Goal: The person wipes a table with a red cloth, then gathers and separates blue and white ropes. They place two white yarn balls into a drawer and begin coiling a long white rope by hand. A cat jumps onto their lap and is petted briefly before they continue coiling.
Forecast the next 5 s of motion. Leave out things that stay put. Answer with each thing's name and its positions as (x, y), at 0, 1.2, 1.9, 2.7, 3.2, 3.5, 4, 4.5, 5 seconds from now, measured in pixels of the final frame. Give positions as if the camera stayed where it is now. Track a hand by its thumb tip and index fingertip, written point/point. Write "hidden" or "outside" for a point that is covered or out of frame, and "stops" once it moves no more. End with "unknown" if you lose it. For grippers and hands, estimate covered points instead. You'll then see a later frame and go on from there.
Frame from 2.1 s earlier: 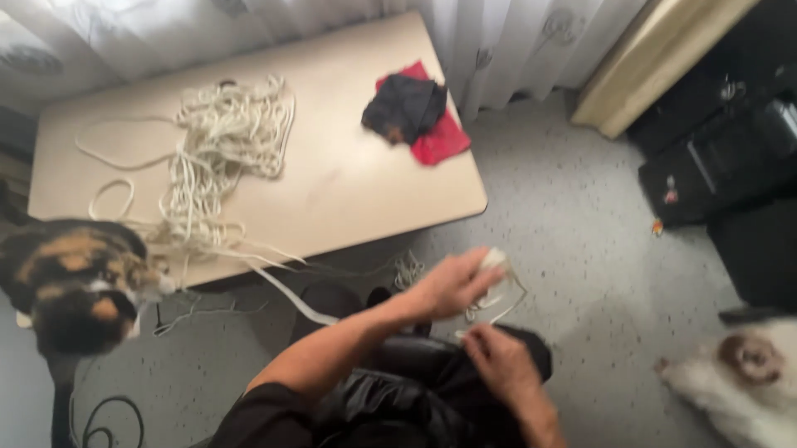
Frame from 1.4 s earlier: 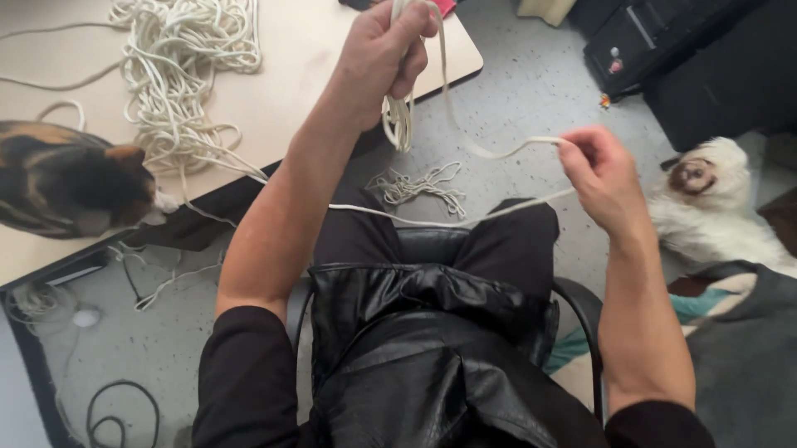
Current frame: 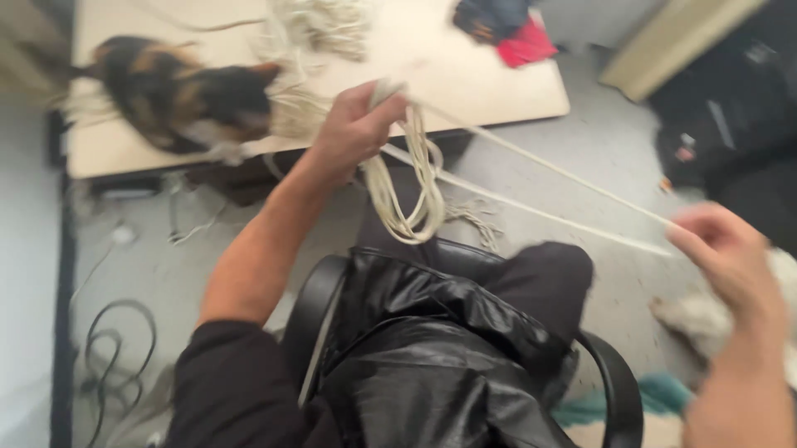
long white rope: (405, 168) (342, 264) (392, 242) (441, 214) (424, 172) (440, 172) (438, 179) (427, 183) (435, 189)
left hand: (404, 94)/(400, 112) (328, 255)/(324, 261) (410, 201)/(380, 214) (486, 158)/(473, 151) (440, 124)/(440, 141) (448, 143)/(452, 152) (445, 162)/(446, 169) (433, 152)/(441, 160) (435, 154)/(436, 152)
right hand: (676, 227)/(683, 225) (401, 162)/(413, 152) (528, 80)/(518, 64) (531, 103)/(516, 78) (498, 132)/(480, 133) (498, 142)/(461, 156) (526, 120)/(520, 127) (575, 141)/(568, 137) (502, 158)/(495, 159)

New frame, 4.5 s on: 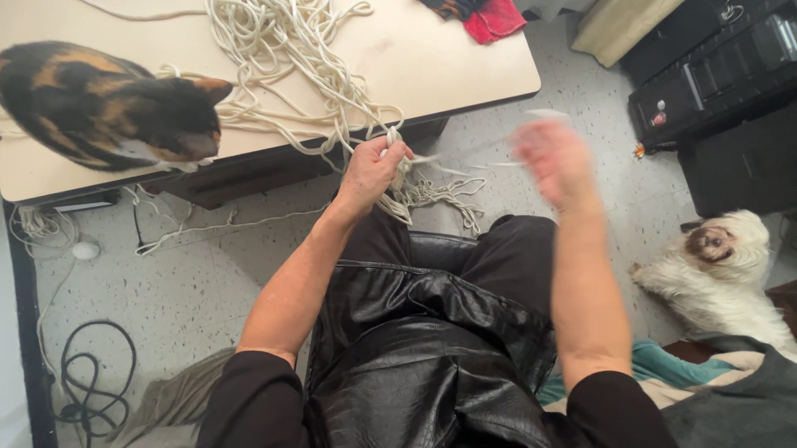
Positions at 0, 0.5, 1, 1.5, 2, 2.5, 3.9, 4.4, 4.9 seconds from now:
long white rope: (398, 180) (407, 188) (444, 203) (478, 179) (493, 132) (386, 109) (458, 181) (496, 160) (401, 125)
left hand: (402, 148)/(412, 156) (403, 153)/(404, 149) (490, 160)/(489, 165) (481, 193)/(463, 192) (518, 43)/(505, 105) outside/(374, 29) (501, 132)/(485, 156) (523, 177)/(510, 198) (367, 24)/(393, 57)
right hand: (550, 125)/(543, 120) (475, 148)/(468, 149) (459, 211)/(462, 118) (496, 177)/(494, 168) (476, 179)/(447, 185) (640, 201)/(634, 198) (483, 170)/(511, 153) (524, 153)/(532, 148) (681, 200)/(671, 202)

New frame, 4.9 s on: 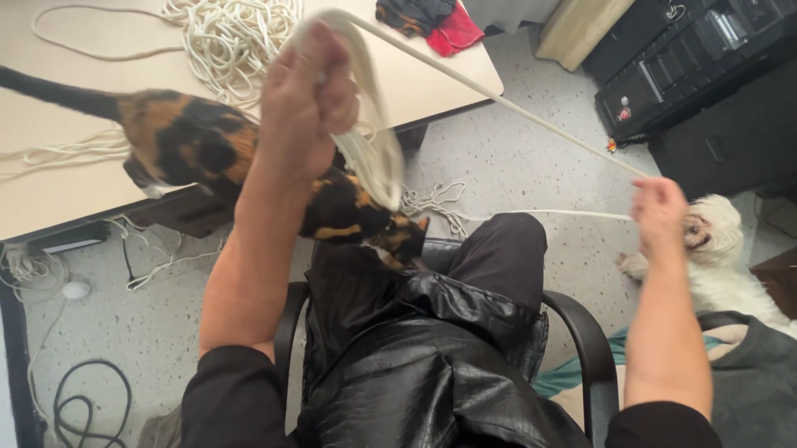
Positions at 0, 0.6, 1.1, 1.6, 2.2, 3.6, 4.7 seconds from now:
long white rope: (371, 131) (394, 141) (473, 121) (444, 172) (451, 145) (435, 154) (424, 156)
left hand: (320, 33)/(348, 62) (405, 45)/(418, 72) (492, 122)/(468, 143) (481, 115)/(458, 136) (476, 124)/(462, 142) (465, 92)/(462, 111) (458, 108)/(444, 127)
right hand: (644, 180)/(636, 183) (497, 184)/(504, 181) (453, 182)/(478, 176) (540, 146)/(541, 147) (482, 108)/(488, 111) (443, 181)/(458, 168) (477, 207)/(488, 215)

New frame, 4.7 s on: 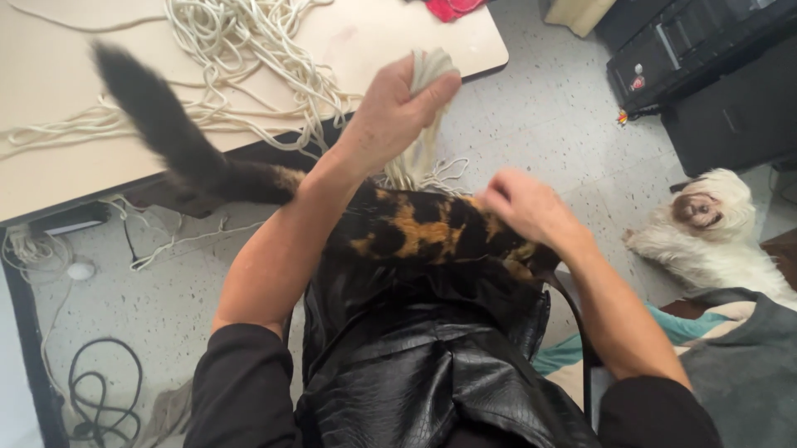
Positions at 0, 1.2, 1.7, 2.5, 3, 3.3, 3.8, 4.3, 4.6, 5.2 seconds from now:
long white rope: (421, 137) (367, 135) (382, 146) (383, 134) (393, 132) (445, 99) (409, 59) (416, 87) (352, 72) (301, 77)
left hand: (457, 83)/(443, 105) (384, 111)/(386, 138) (389, 96)/(383, 133) (397, 84)/(392, 110) (427, 96)/(420, 120) (475, 109)/(461, 131) outside/(377, 26) outside/(363, 7) outside outside
right hand: (479, 189)/(491, 197) (380, 287)/(383, 220) (342, 297)/(326, 261) (470, 210)/(487, 208) (430, 223)/(432, 209) (408, 154)/(451, 50) (452, 111)/(447, 111) (521, 168)/(512, 166) (674, 169)/(680, 170) (714, 157)/(720, 161)

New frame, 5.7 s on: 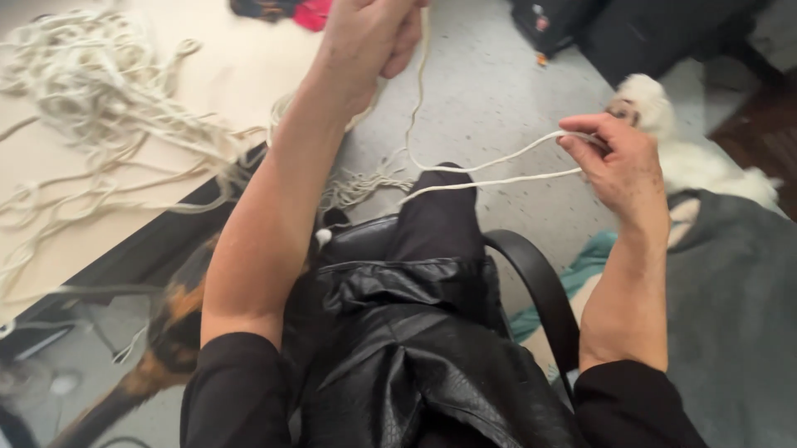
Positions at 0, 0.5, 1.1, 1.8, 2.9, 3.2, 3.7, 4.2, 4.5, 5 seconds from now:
long white rope: (361, 100) (540, 112) (507, 86) (369, 53) (407, 148) (404, 140) (397, 151) (356, 165) (341, 138) (375, 131)
left hand: outside/(413, 15) (543, 30)/(527, 56) (559, 63)/(543, 83) outside/(389, 12) (456, 90)/(429, 127) (444, 83)/(419, 123) (433, 93)/(428, 126) (372, 146)/(372, 157) (351, 99)/(346, 124) (390, 67)/(393, 93)
right hand: (564, 138)/(564, 126) (627, 164)/(632, 158) (520, 128)/(522, 121) (684, 196)/(668, 199) (417, 148)/(436, 146) (445, 150)/(446, 141) (418, 138)/(427, 129) (650, 133)/(652, 133) (715, 156)/(719, 158) (433, 195)/(414, 183)

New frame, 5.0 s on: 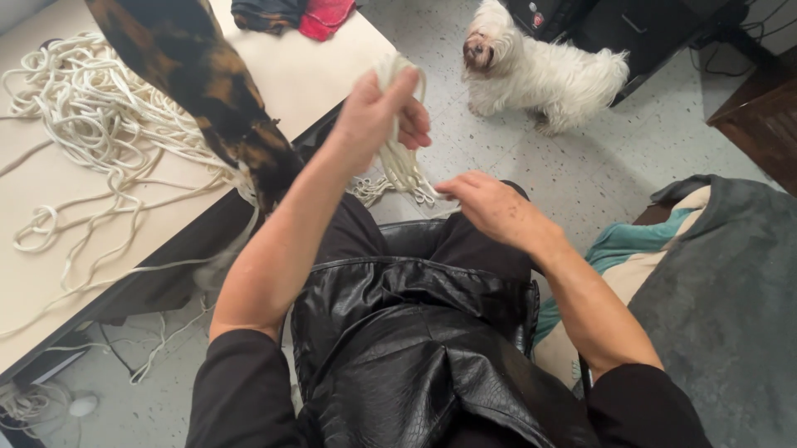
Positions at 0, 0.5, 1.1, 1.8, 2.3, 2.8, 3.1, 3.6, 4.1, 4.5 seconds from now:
long white rope: (401, 137) (418, 138) (398, 162) (404, 141) (309, 75) (416, 132) (411, 157) (411, 170) (364, 150) (279, 140)
left hand: (418, 74)/(420, 100) (450, 117)/(429, 134) (435, 107)/(421, 133) (415, 89)/(402, 107) (306, 3)/(315, 33) (436, 83)/(441, 115) (452, 113)/(432, 136) (453, 151)/(435, 158) (340, 103)/(340, 107) (244, 75)/(251, 96)
right hand: (458, 197)/(438, 186) (416, 180)/(439, 171) (491, 158)/(498, 152) (512, 123)/(507, 132) (656, 164)/(653, 170) (443, 182)/(457, 179) (438, 176)/(440, 163) (465, 142)/(484, 129) (576, 135)/(580, 125) (720, 168)/(726, 162)

